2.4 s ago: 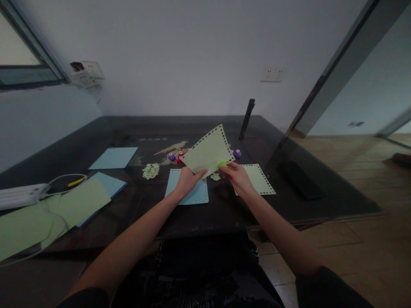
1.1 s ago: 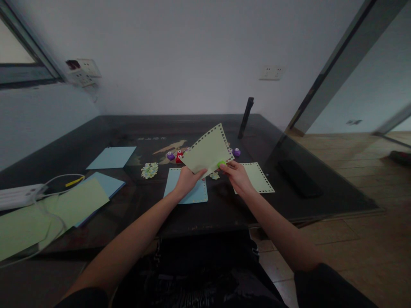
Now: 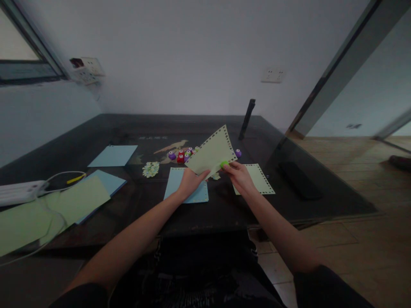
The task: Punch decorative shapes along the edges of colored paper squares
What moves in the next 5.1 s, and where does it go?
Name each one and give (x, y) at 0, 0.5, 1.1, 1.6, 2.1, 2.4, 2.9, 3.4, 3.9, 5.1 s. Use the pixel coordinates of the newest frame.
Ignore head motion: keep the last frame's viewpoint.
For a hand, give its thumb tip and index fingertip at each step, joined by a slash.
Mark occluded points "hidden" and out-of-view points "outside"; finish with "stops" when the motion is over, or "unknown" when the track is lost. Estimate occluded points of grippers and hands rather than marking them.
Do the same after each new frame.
light green paper square with punched edges: (213, 153) (211, 151) (207, 150) (199, 145) (200, 145) (201, 145) (200, 145) (199, 144) (203, 148) (212, 157)
small green craft punch: (224, 164) (224, 164) (221, 167) (223, 166) (226, 166) (220, 169) (222, 166) (229, 161) (237, 154) hidden
left hand: (208, 171)/(208, 165) (208, 171)/(209, 173) (206, 169)/(206, 170) (202, 164)/(202, 165) (202, 165)/(201, 166) (203, 166)/(202, 166) (202, 164)/(202, 165) (200, 164)/(201, 167) (203, 167)/(202, 169) (207, 171)/(207, 169)
right hand: (223, 165)/(223, 163) (223, 166)/(223, 163) (222, 164)/(220, 165) (225, 161)/(220, 165) (230, 157)/(219, 166) (221, 165)/(220, 170) (223, 163)/(221, 165) (225, 164)/(226, 156) (233, 156)/(235, 155) (227, 157)/(230, 156)

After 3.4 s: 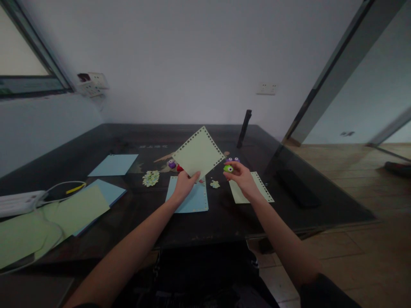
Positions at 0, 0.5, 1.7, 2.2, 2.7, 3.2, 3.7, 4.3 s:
light green paper square with punched edges: (199, 153) (203, 157) (212, 166) (215, 166) (241, 164) (252, 183) (251, 186) (250, 188)
small green craft punch: (228, 169) (235, 162) hidden hidden hidden (232, 164) stops
left hand: (200, 172)/(201, 175) (202, 175)/(202, 177) (207, 180)/(206, 177) (198, 171)/(196, 169) (223, 166)/(222, 163) (234, 184)/(236, 184) (233, 186)/(235, 186) (234, 188)/(235, 186)
right hand: (224, 173)/(225, 165) (232, 165)/(233, 163) (226, 165)/(228, 165) (228, 166)/(231, 165) (255, 164)/(256, 161) (263, 182)/(264, 173) (262, 186)/(260, 179) (263, 185)/(261, 181)

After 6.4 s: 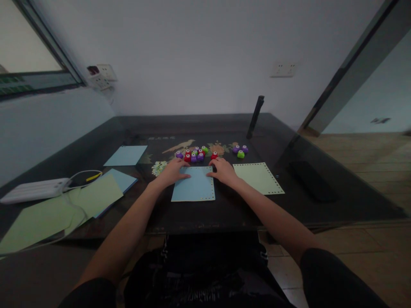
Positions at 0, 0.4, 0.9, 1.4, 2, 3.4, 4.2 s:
light blue paper square with punched edges: (193, 183) (194, 182) (193, 180) (198, 172) (205, 158) (239, 143) (240, 142)
left hand: (190, 176)/(189, 167) (189, 174)/(190, 165) (186, 167)/(185, 165) (187, 161)/(185, 154) (192, 163)/(193, 162) unknown
right hand: (208, 174)/(210, 167) (209, 172)/(208, 167) (209, 169)/(210, 165) (211, 169)/(213, 168) (216, 161)/(216, 159) (243, 154)/(244, 155) (244, 153)/(245, 154)

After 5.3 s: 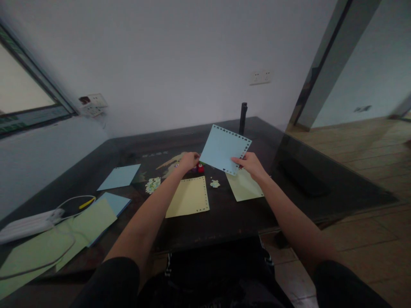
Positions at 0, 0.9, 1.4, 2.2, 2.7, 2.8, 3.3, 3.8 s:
light blue paper square with punched edges: (225, 150) (223, 151) (228, 146) (222, 147) (222, 149) (221, 149) (221, 148) (217, 156)
small green craft punch: hidden hidden (198, 163) (211, 173) stops
left hand: (197, 161)/(200, 158) (200, 160)/(200, 158) (200, 164)/(198, 160) (215, 176)/(213, 172) (215, 176)/(214, 173) (215, 176)/(214, 173) (215, 176)/(214, 174) (215, 176)/(213, 177)
right hand: (232, 159)/(232, 159) (231, 161)/(231, 160) (230, 161)/(232, 156) (223, 165)/(226, 166) (223, 165)/(226, 166) (223, 165)/(226, 166) (222, 166)/(227, 168) (220, 168)/(222, 168)

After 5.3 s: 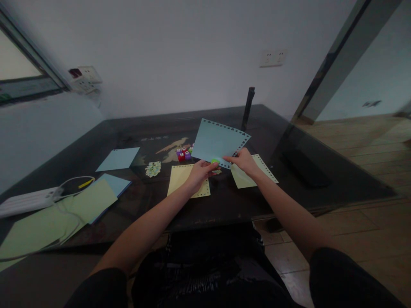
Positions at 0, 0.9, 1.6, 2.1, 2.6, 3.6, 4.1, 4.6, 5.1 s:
light blue paper square with punched edges: (220, 143) (219, 143) (219, 142) (220, 142) (219, 143) (219, 143) (221, 140) (227, 135) (227, 134)
left hand: (218, 163)/(216, 162) (218, 163)/(215, 162) (218, 164)/(216, 161) (219, 164)/(216, 162) (219, 164)/(219, 163) (219, 163)/(219, 165) (221, 166)/(219, 164) (222, 171)/(220, 161) (218, 176)/(220, 161)
right hand: (223, 158)/(223, 155) (222, 158)/(224, 157) (222, 158)/(223, 156) (223, 158)/(223, 156) (223, 158)/(223, 154) (224, 159)/(225, 157) (225, 157)/(226, 155) (229, 152)/(230, 150) (229, 151)/(230, 150)

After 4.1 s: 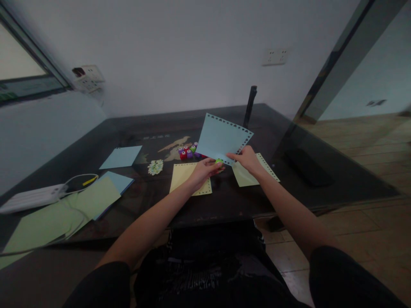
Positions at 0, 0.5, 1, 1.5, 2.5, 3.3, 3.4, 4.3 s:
light blue paper square with punched edges: (223, 139) (229, 133) (229, 133) (245, 121) (269, 124) (271, 123) stops
small green craft punch: (219, 163) (219, 164) (218, 166) (220, 160) (221, 144) (221, 155) (221, 151) (232, 142)
left hand: (223, 164)/(220, 162) (224, 170)/(222, 160) (220, 174)/(222, 159) (223, 166)/(222, 158) (227, 143)/(225, 146) (226, 151)/(222, 156) (226, 149)/(223, 152) (235, 144)/(234, 146)
right hand: (227, 155)/(228, 153) (231, 150)/(232, 148) (231, 150)/(232, 148) (243, 140)/(243, 142) (263, 143)/(263, 144) stops

